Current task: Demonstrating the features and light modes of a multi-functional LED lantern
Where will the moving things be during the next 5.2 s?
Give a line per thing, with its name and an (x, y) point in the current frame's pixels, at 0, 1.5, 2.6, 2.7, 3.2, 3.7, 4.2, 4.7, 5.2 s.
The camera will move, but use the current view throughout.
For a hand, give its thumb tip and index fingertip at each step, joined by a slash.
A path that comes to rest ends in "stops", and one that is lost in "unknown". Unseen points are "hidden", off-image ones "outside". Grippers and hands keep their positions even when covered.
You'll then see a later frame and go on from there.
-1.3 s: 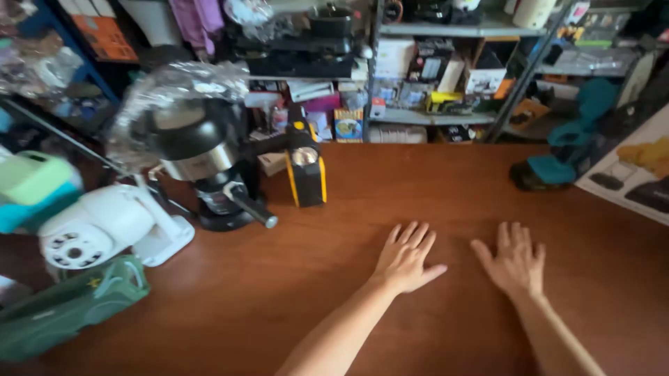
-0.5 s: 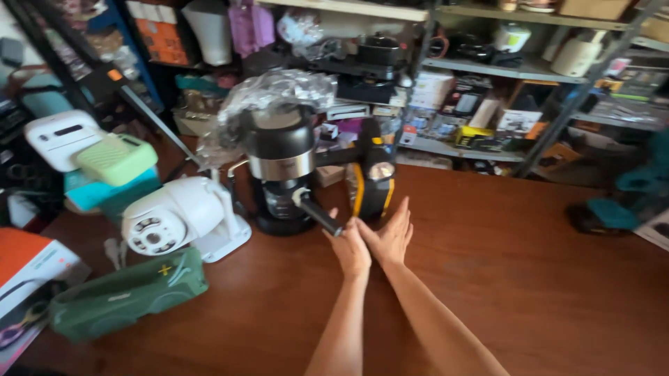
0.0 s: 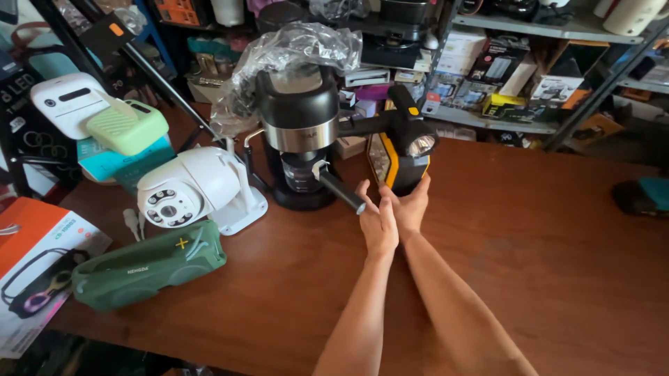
yellow and black LED lantern: (400, 149) (523, 225) (539, 216) (542, 214) (526, 221) (494, 225) (481, 230) (485, 235) (491, 237)
left hand: (385, 198)/(366, 181) (500, 256)/(448, 203) (513, 312)/(501, 222) (519, 306)/(489, 214) (486, 275)/(450, 202) (440, 221)/(423, 200) (433, 225)/(426, 202) (442, 234)/(432, 205) (447, 238)/(432, 206)
right hand: (378, 183)/(415, 167) (534, 235)/(513, 217) (498, 254)/(547, 228) (487, 261)/(543, 228) (457, 307)/(495, 240) (466, 295)/(450, 246) (506, 240)/(526, 209) (503, 235)/(508, 217) (505, 237)/(516, 219)

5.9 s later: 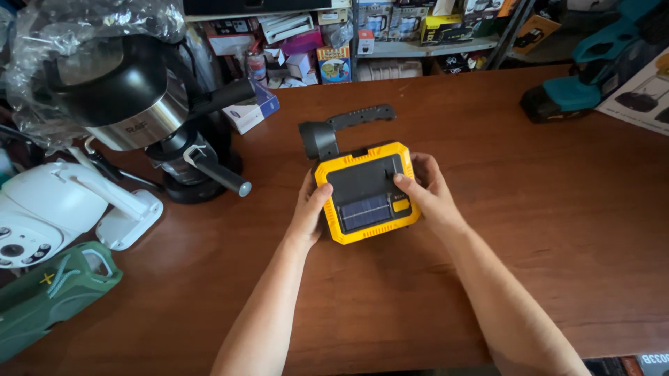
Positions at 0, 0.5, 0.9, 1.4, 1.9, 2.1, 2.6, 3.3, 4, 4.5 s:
yellow and black LED lantern: (364, 185) (354, 179) (355, 179) (352, 180) (350, 180) (351, 179) (352, 179) (354, 180) (359, 174) (357, 174)
left hand: (335, 184)/(332, 163) (321, 174)/(322, 162) (323, 174)/(324, 161) (320, 175)/(322, 164) (318, 174)/(321, 164) (318, 175)/(321, 164) (319, 175)/(322, 164) (333, 187)/(319, 157) (353, 213)/(321, 161) (355, 216)/(319, 158)
right hand: (398, 178)/(408, 160) (398, 198)/(396, 157) (391, 203)/(393, 160) (391, 204)/(390, 160) (390, 202)/(389, 160) (396, 198)/(390, 161) (391, 202)/(389, 162) (391, 208)/(396, 149) (385, 218)/(411, 146) (371, 161)/(363, 125)

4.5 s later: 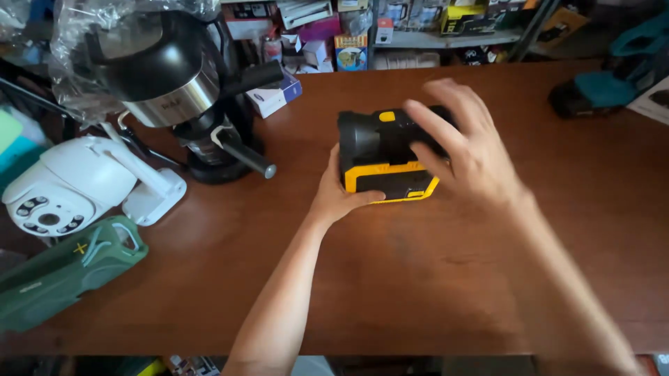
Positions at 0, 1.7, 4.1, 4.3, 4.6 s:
left hand: (386, 199)/(352, 140) (379, 200)/(349, 142) (425, 245)/(421, 217) stops

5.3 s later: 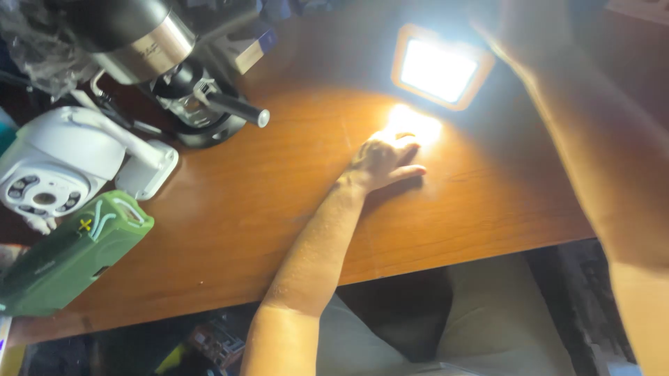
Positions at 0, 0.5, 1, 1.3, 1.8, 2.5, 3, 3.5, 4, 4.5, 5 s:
yellow and black LED lantern: (442, 63) (428, 55) (424, 55) (422, 56) (425, 62) (414, 59) (409, 57) stops
left hand: (424, 171)/(416, 146) (404, 153)/(390, 137) (399, 149)/(385, 138) (399, 149)/(384, 138) (407, 154)/(381, 110) (408, 162)/(388, 121) (408, 161)/(392, 112) (410, 159)/(398, 113) (409, 156)/(399, 114) (410, 158)/(398, 114) (410, 156)/(385, 102)
right hand: (469, 24)/(469, 33) (433, 2)/outside outside outside outside (413, 6)/outside (410, 10)/outside (422, 23)/outside (423, 27)/outside (422, 28)/outside (422, 23)/outside

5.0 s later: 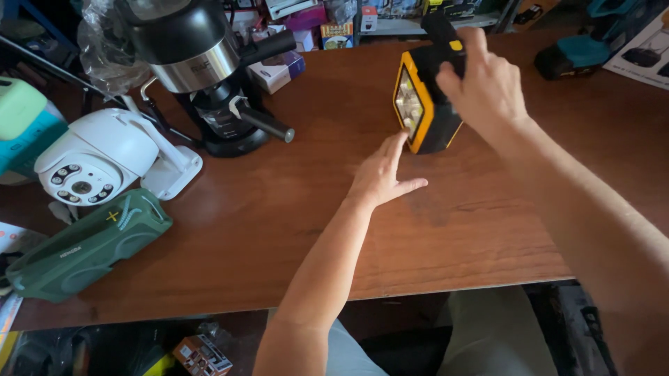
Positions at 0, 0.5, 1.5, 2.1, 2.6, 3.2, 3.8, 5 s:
yellow and black LED lantern: (429, 94) (414, 109) (400, 96) (402, 101) (412, 109) (417, 109) (419, 112) (411, 114)
left hand: (425, 182)/(406, 130) (426, 170)/(382, 116) (387, 133)/(358, 103) (387, 132)/(362, 103) (394, 145)/(364, 108) (394, 135)/(368, 104) (396, 141)/(367, 104) (386, 132)/(365, 109)
right hand: (447, 65)/(461, 34) (385, 67)/(425, 61) (428, 117)/(434, 101) (440, 115)/(448, 112) (443, 117)/(441, 103) (442, 117)/(443, 107) (442, 118)/(447, 105) (442, 122)/(436, 107)

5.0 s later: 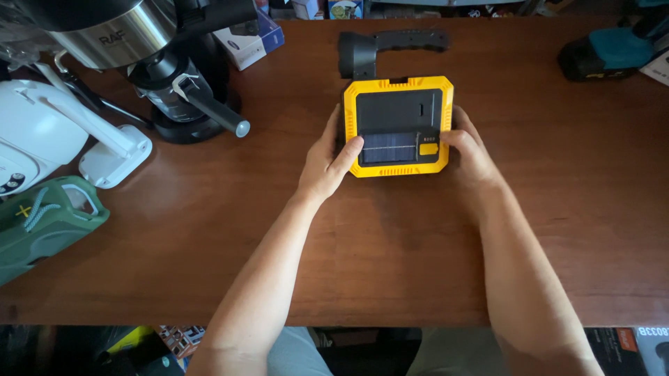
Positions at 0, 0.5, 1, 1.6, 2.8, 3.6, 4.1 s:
left hand: (361, 139)/(342, 105) (359, 138)/(340, 106) (341, 130)/(330, 95) (338, 128)/(334, 96) (374, 158)/(326, 91) (374, 154)/(329, 97) (379, 158)/(331, 91)
right hand: (436, 132)/(432, 109) (431, 152)/(428, 107) (427, 134)/(421, 114) (443, 112)/(417, 124) (413, 155)/(446, 79) (398, 154)/(463, 87) (428, 154)/(454, 86)

